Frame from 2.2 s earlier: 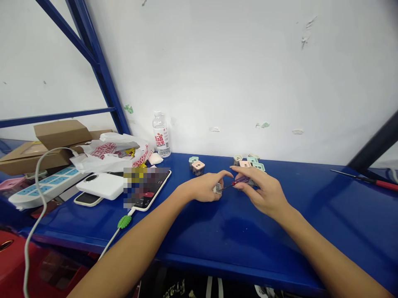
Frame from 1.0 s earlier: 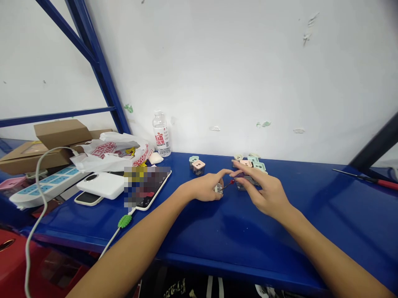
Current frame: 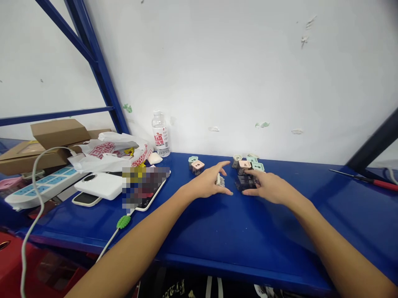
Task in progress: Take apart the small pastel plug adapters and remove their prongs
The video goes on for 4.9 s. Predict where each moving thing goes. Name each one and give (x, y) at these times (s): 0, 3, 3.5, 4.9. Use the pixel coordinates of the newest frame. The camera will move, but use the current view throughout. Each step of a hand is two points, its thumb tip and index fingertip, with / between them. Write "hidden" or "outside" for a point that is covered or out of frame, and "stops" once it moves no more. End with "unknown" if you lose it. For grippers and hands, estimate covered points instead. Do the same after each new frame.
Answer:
cream pastel plug adapter: (220, 180) (215, 173) hidden (198, 166)
cream pastel plug adapter with clear inner body: (237, 160) (237, 160) hidden (235, 188)
left hand: (233, 196)/(231, 163) (226, 173)/(223, 176) (218, 180)/(211, 186) (225, 184)/(219, 190)
right hand: (245, 187)/(244, 173) (233, 256)/(220, 232) (231, 164)/(228, 163) (228, 197)/(228, 184)

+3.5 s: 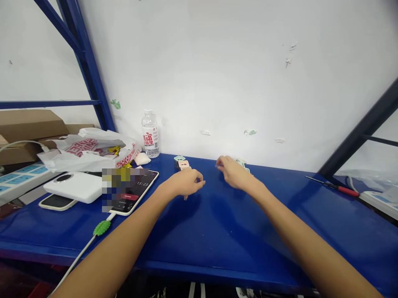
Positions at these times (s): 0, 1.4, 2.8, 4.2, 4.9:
cream pastel plug adapter with clear inner body: hidden (223, 192) (225, 189) (213, 175) (216, 176)
smoky translucent adapter shell: hidden (210, 194) (205, 182) hidden hidden
left hand: (206, 184)/(200, 190) (214, 188)/(207, 194) (201, 189)/(207, 177) (218, 171)/(213, 174) (219, 167)/(222, 167)
right hand: (220, 169)/(217, 168) (216, 201)/(216, 188) (220, 190)/(221, 192) (219, 186)/(216, 184) (219, 179)/(218, 179)

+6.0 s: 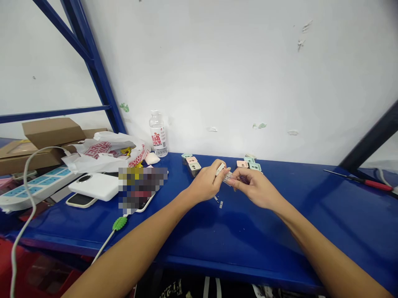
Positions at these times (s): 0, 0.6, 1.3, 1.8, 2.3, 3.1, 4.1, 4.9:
cream pastel plug adapter with clear inner body: (225, 174) (225, 174) (225, 170) (226, 173) (227, 176) (227, 177) (228, 175) (210, 182)
left hand: (228, 169)/(226, 171) (226, 167)/(228, 171) (229, 173)/(227, 157) (229, 172)/(227, 155) (226, 176)/(232, 172) (227, 180)/(232, 176) (227, 178)/(230, 174) (211, 193)/(214, 184)
right hand: (226, 180)/(234, 187) (226, 176)/(233, 185) (231, 175)/(234, 183) (231, 175)/(236, 186) (231, 178)/(234, 185) (230, 180)/(235, 186) (229, 185)/(231, 182) (224, 200)/(224, 200)

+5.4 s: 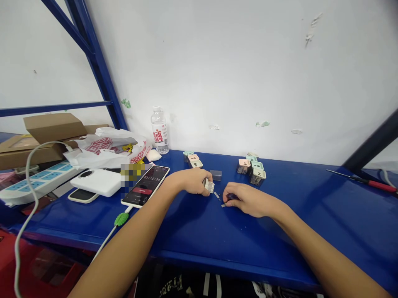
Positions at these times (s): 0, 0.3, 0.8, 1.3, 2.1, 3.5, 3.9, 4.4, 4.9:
small screwdriver with clear and red handle: hidden hidden hidden hidden hidden (239, 174) (230, 180) (237, 173) (238, 172)
cream pastel plug adapter with clear inner body: (209, 185) (209, 186) (212, 184) (217, 179) (221, 178) (213, 179) (212, 182) stops
small metal prong: (223, 204) (222, 201) (231, 191) (226, 180) (228, 182) hidden hidden hidden hidden
left hand: (208, 196)/(211, 187) (207, 197)/(211, 189) (213, 194)/(215, 187) (219, 191)/(221, 181) (226, 195)/(224, 180) (212, 189)/(222, 181) (211, 191)/(219, 188) (221, 201)/(221, 194) (226, 195)/(221, 198)
right hand: (228, 202)/(226, 205) (228, 201)/(223, 204) (231, 184)/(229, 188) (230, 182)/(227, 181) (226, 182)/(231, 182) (238, 165)/(236, 174) (231, 172)/(227, 179) (243, 163)/(236, 171) (247, 161)/(239, 168)

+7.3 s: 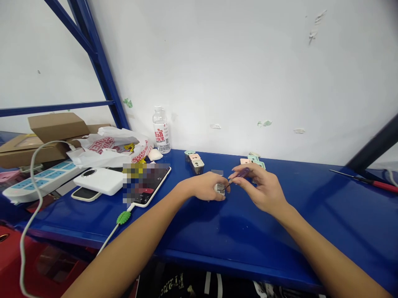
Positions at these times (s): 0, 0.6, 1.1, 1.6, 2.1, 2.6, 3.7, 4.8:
small screwdriver with clear and red handle: (234, 177) (237, 178) (237, 179) (235, 179) (240, 175) (242, 176) (237, 177) (268, 213)
cream pastel plug adapter with clear inner body: (220, 189) (222, 190) (222, 190) (222, 190) (219, 185) (215, 183) (214, 186) (221, 176)
small metal prong: (218, 195) (218, 195) (218, 195) (218, 195) (218, 195) (218, 195) hidden (228, 177)
left hand: (224, 200)/(229, 194) (228, 202)/(230, 197) (229, 202)/(229, 197) (228, 202)/(228, 198) (224, 197)/(226, 192) (214, 193)/(219, 189) (215, 194)/(218, 196) (229, 186)/(238, 158)
right hand: (234, 178)/(233, 171) (234, 177)/(229, 161) (241, 174)/(236, 151) (237, 176)/(228, 161) (249, 167)/(243, 154) (249, 166)/(242, 158) (245, 165)/(236, 161) (229, 176)/(233, 184)

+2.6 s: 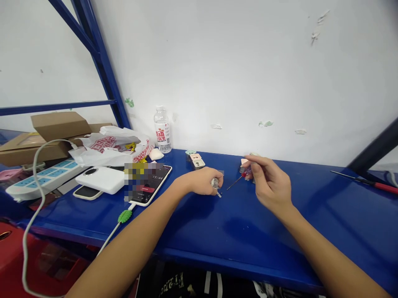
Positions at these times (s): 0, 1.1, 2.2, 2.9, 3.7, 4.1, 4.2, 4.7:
small screwdriver with clear and red handle: (243, 176) (238, 177) (268, 213) (268, 213) (234, 177) (238, 175) stops
cream pastel plug adapter with clear inner body: (215, 183) (215, 186) (221, 175) (223, 182) (213, 180) (214, 183) stops
small metal prong: (219, 195) hidden (229, 176) hidden hidden hidden hidden hidden
left hand: (214, 192)/(219, 189) (215, 194)/(219, 196) (230, 186)/(239, 158) (229, 189)/(241, 166) (217, 190)/(221, 186) (225, 197)/(224, 191) (226, 194)/(225, 192) (227, 192)/(221, 195)
right hand: (250, 166)/(242, 158) (245, 165)/(237, 161) (229, 176)/(233, 184) (226, 179)/(231, 183) (233, 171)/(234, 174) (245, 162)/(243, 166) (246, 161)/(245, 165) (245, 166)/(237, 159)

